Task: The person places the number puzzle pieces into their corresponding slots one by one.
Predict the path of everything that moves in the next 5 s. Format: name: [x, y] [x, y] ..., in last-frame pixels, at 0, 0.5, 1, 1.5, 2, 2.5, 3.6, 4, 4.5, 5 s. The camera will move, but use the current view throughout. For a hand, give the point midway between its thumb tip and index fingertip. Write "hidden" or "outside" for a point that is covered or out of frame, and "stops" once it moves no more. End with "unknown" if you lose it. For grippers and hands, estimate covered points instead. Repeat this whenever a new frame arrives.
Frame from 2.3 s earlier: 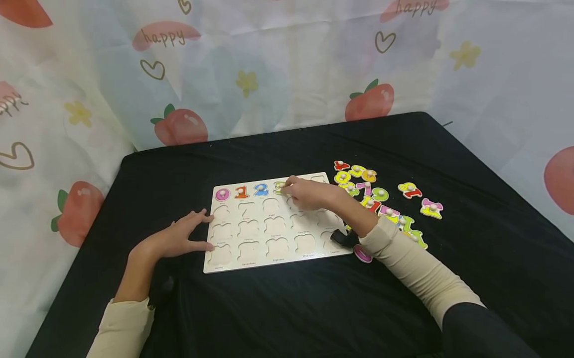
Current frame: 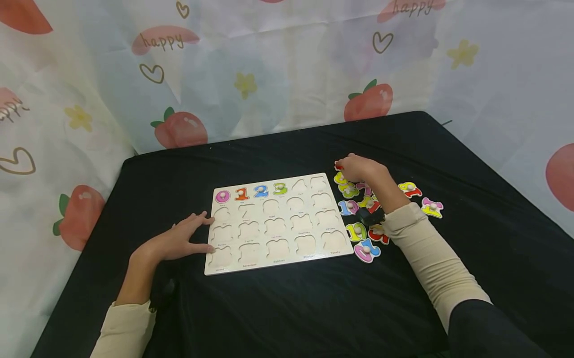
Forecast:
red number 4 puzzle piece: [339, 166] [338, 166] [337, 163] [336, 163] [334, 162] [332, 164] [303, 185] [301, 185] stops
right hand: [351, 168] [347, 169] [348, 167] [346, 165] [344, 165] [344, 168] [313, 190] [313, 186] [311, 190] [310, 192]

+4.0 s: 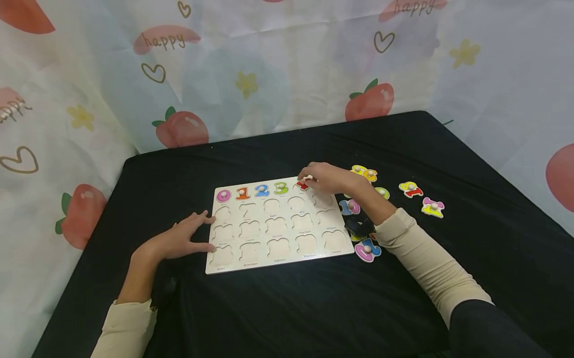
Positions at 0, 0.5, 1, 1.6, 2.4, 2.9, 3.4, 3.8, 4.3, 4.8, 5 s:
yellow number 5 puzzle piece: [358, 170] [358, 170] [358, 170] [358, 170] [358, 170] [356, 170] [356, 171] [356, 171] [353, 168] [345, 167] [336, 173]
right hand: [314, 186] [312, 190] [311, 192] [318, 182] [362, 163] [367, 168] [366, 170] [367, 170] [364, 167] [357, 168] [348, 175]

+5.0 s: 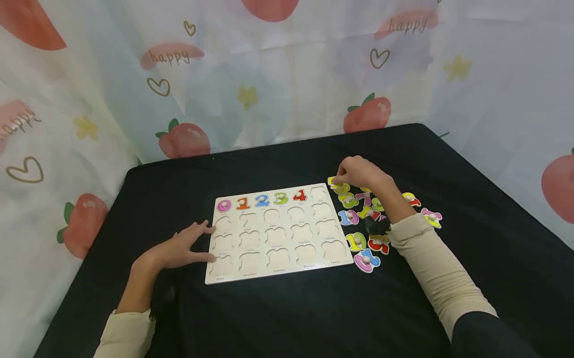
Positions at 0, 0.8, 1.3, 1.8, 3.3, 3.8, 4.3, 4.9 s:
yellow number 5 puzzle piece: [335, 182] [323, 197] [320, 195] stops
orange number 6 puzzle piece: [366, 189] hidden hidden hidden [370, 187] [370, 186] [364, 184] [348, 189]
right hand: [347, 184] [334, 196] [332, 193] [335, 200] [379, 187] [380, 187] [374, 184] [357, 188]

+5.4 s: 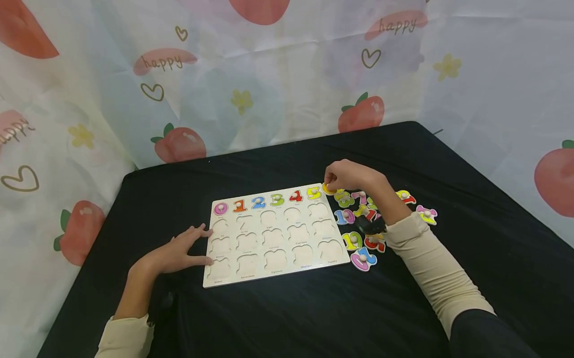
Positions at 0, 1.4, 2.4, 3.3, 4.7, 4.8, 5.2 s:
orange number 6 puzzle piece: [329, 189] [301, 203] [262, 213] [232, 227] [218, 226] stops
right hand: [338, 188] [309, 203] [273, 213] [243, 227] [228, 220] [228, 217] [237, 219]

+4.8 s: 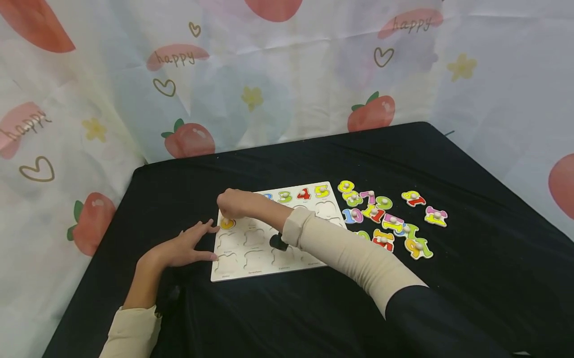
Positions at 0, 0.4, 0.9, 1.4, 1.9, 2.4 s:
right hand: [238, 214] [246, 216] [251, 218] [250, 220] [266, 215] [284, 208]

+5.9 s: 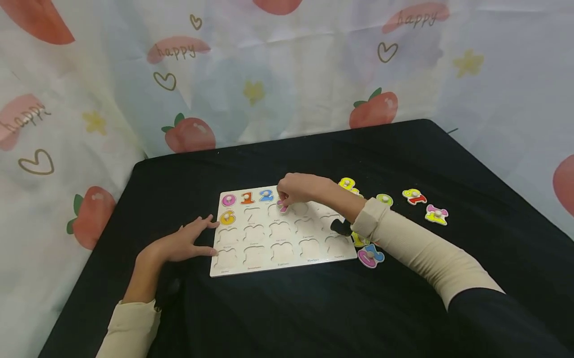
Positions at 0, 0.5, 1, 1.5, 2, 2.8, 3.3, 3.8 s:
pink number 7 puzzle piece: [283, 206] [260, 213] [252, 215] stops
right hand: [295, 205] [272, 213] [265, 211] [262, 213] [270, 206] [343, 185] [357, 183] [354, 180]

